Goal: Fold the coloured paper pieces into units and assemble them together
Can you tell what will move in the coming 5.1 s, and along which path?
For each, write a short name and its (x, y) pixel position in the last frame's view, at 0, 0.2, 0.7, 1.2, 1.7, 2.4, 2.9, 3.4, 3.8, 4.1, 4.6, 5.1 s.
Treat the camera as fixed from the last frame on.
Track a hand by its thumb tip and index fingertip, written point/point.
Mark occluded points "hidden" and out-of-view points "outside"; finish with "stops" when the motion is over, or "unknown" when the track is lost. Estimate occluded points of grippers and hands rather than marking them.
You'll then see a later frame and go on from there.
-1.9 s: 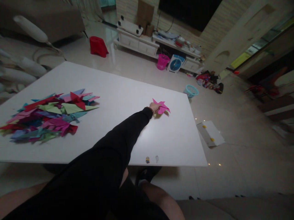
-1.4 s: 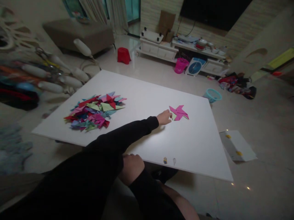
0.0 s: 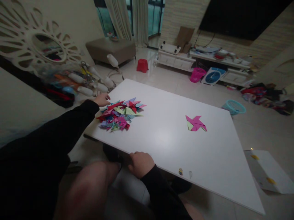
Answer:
red folded paper plane: (114, 106) (114, 106) (115, 105) (112, 103) (115, 95) (164, 127) (152, 138) (160, 130) (159, 131) (159, 132) (159, 134) (161, 136)
left hand: (111, 104)/(110, 101) (107, 108)/(105, 105) (114, 110)/(111, 107) (110, 108)/(110, 103) (116, 97)/(112, 91) (156, 123)/(154, 119) (158, 130)/(161, 133) (162, 130)/(163, 126) (161, 132)/(162, 129) (162, 133)/(163, 130) (163, 134)/(164, 132) (163, 133)/(162, 130)
right hand: (130, 166)/(131, 160) (130, 166)/(131, 161) (130, 163)/(131, 158) (130, 162)/(130, 157) (133, 155)/(133, 150) (169, 124)/(169, 126) (158, 132)/(157, 129) (176, 127)/(181, 121) (163, 127)/(167, 126) (162, 128)/(167, 126) (162, 129)/(167, 126) (165, 129)/(168, 127)

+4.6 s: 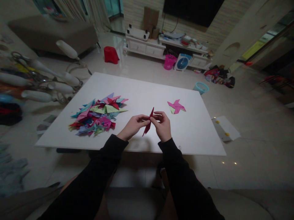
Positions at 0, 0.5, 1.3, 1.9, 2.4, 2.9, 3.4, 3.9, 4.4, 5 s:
red folded paper plane: (148, 123) (150, 124) (149, 125) (147, 126) (146, 127) (144, 129) (138, 129) (141, 126) (147, 112) (146, 103)
left hand: (152, 121)/(152, 120) (152, 121)/(150, 119) (148, 121)/(147, 119) (148, 120)/(145, 117) (148, 121)/(144, 122) (141, 114)/(138, 118) (132, 116)/(132, 115) (130, 115)/(131, 120) (123, 114)/(125, 119) (126, 116)/(128, 120)
right hand: (150, 117)/(154, 114) (152, 116)/(155, 114) (149, 119)/(152, 116) (150, 119)/(151, 116) (146, 120)/(144, 119) (141, 124)/(143, 122) (135, 129)/(138, 124) (138, 125)/(140, 126) (150, 107)/(152, 108) (146, 99)/(148, 96)

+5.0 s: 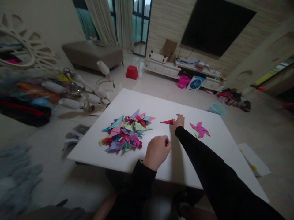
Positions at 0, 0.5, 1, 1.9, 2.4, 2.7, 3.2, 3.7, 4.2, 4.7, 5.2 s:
light green folded paper plane: (141, 127) (141, 127) (153, 132) (190, 146) (203, 152) (197, 150) (207, 157) (217, 159) (222, 161) (231, 165) (239, 168)
left hand: (168, 142)/(169, 147) (171, 142)/(172, 146) (169, 142)/(170, 144) (180, 145)/(183, 140) (184, 144)/(190, 142) (190, 140)/(184, 136) (190, 140)/(183, 138) (184, 134)/(180, 136) (180, 132)/(178, 135) (186, 138)/(180, 138) (192, 145)/(183, 142)
right hand: (172, 119)/(173, 117) (155, 129)/(154, 127) unknown

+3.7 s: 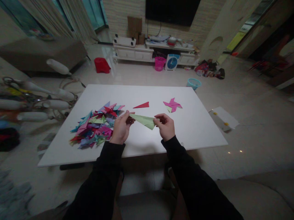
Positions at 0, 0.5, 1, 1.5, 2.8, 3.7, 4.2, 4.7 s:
light green folded paper plane: (145, 121) (144, 121) (146, 121) (147, 121) (156, 121) (143, 103) (142, 106) (142, 106)
left hand: (131, 110)/(133, 113) (128, 109)/(131, 113) (133, 112)/(133, 115) (140, 118)/(137, 118) (143, 125)/(147, 124) (140, 104)/(141, 106) (142, 111)/(142, 106) (116, 111)/(115, 104)
right hand: (153, 119)/(154, 118) (154, 119)/(156, 117) (155, 118)/(158, 117) (157, 118)/(160, 116) (157, 120)/(160, 115) (155, 121)/(156, 120) (148, 122)/(148, 123) (148, 122)/(149, 123)

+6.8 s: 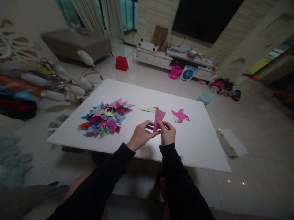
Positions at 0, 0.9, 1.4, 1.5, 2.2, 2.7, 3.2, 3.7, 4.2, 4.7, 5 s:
pink folded paper plane: (158, 119) (156, 119) (158, 120) (157, 120) (156, 117) (155, 117) (156, 121) (152, 117) (146, 117) (144, 120) (142, 123)
left hand: (160, 133)/(155, 127) (159, 129)/(153, 124) (159, 129)/(155, 126) (159, 129)/(155, 125) (153, 124)/(149, 122) (153, 124)/(148, 122) (159, 130)/(159, 128) (155, 127)/(154, 124) (155, 126)/(153, 124) (155, 128)/(154, 124) (154, 131)/(154, 124)
right hand: (159, 121)/(159, 123) (157, 122)/(158, 122) (159, 122)/(160, 123) (158, 123)/(160, 123) (162, 124)/(166, 122) (163, 122)/(161, 124) (157, 124)/(164, 123) (156, 125)/(157, 126) (153, 129)/(153, 126) (151, 132)/(149, 129) (152, 133)/(149, 129)

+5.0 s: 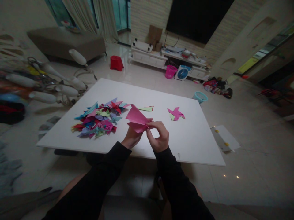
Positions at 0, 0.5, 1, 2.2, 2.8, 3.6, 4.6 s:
pink folded paper plane: (137, 119) (135, 123) (151, 115) (151, 119) (144, 114) (145, 107) hidden
left hand: (150, 128)/(150, 121) (148, 127)/(148, 122) (153, 129)/(153, 126) (135, 125)/(139, 129) (123, 117)/(129, 120) (125, 117)/(128, 121) (123, 113)/(126, 114)
right hand: (147, 130)/(145, 126) (149, 128)/(145, 127) (152, 123)/(153, 124) (150, 121)/(156, 120) (150, 115)/(156, 114) (143, 108)/(142, 109) (122, 103)/(122, 102)

